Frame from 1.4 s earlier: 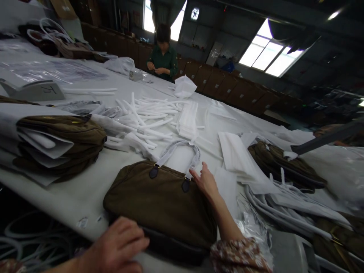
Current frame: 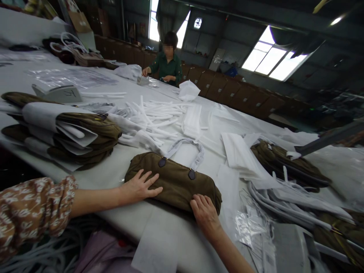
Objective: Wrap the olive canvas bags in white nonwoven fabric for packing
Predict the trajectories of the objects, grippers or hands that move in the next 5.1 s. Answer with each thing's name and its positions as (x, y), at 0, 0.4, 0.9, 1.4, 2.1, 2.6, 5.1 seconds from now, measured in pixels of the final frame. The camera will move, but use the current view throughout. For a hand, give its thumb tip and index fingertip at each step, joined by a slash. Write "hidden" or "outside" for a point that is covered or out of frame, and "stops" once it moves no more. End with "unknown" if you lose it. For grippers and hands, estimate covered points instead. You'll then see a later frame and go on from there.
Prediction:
olive canvas handbag: (172, 184) (169, 186) (172, 188) (172, 189) (172, 188) (166, 186) (163, 187)
left hand: (149, 188)/(162, 188) (136, 190)/(163, 191) (141, 192)/(164, 196) (145, 208)/(166, 196) (167, 214)/(182, 205) (160, 208)/(171, 188) unknown
right hand: (195, 202)/(192, 204) (214, 217)/(203, 204) (205, 226)/(204, 207) (176, 210)/(175, 192) (174, 210)/(177, 190) (175, 213)/(178, 193) (230, 159)/(227, 163)

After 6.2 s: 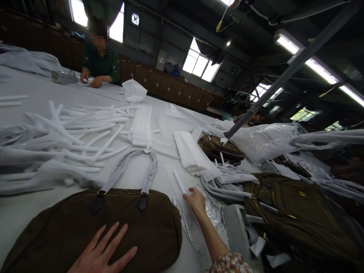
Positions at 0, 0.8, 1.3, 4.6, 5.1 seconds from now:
olive canvas handbag: (102, 231) (102, 231) (102, 231) hidden (117, 206)
small clear plastic tag packets: hidden hidden hidden (185, 178) (191, 173)
left hand: (122, 266)/(137, 248) (116, 272)/(133, 247) (115, 271)/(133, 248) unknown
right hand: (187, 193)/(190, 189) (184, 200)/(183, 195) (187, 204)/(184, 193) unknown

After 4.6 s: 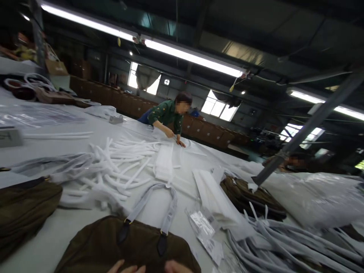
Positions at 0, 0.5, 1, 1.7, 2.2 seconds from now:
olive canvas handbag: hidden (129, 247) (121, 271) (133, 260) (142, 257)
small clear plastic tag packets: (204, 227) (211, 222) (213, 247) (214, 259) (214, 259)

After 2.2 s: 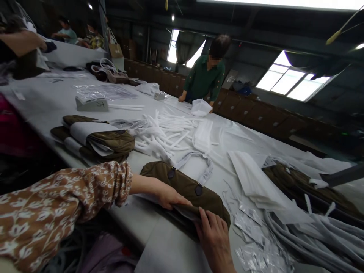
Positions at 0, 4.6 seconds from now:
olive canvas handbag: (185, 197) (178, 203)
long white nonwoven strip: (165, 250) (187, 204)
white nonwoven sheet: (181, 216) (140, 201)
left hand: (171, 208)/(192, 206) (180, 216)/(177, 223)
right hand: (200, 219)/(201, 208) (196, 228)/(189, 215)

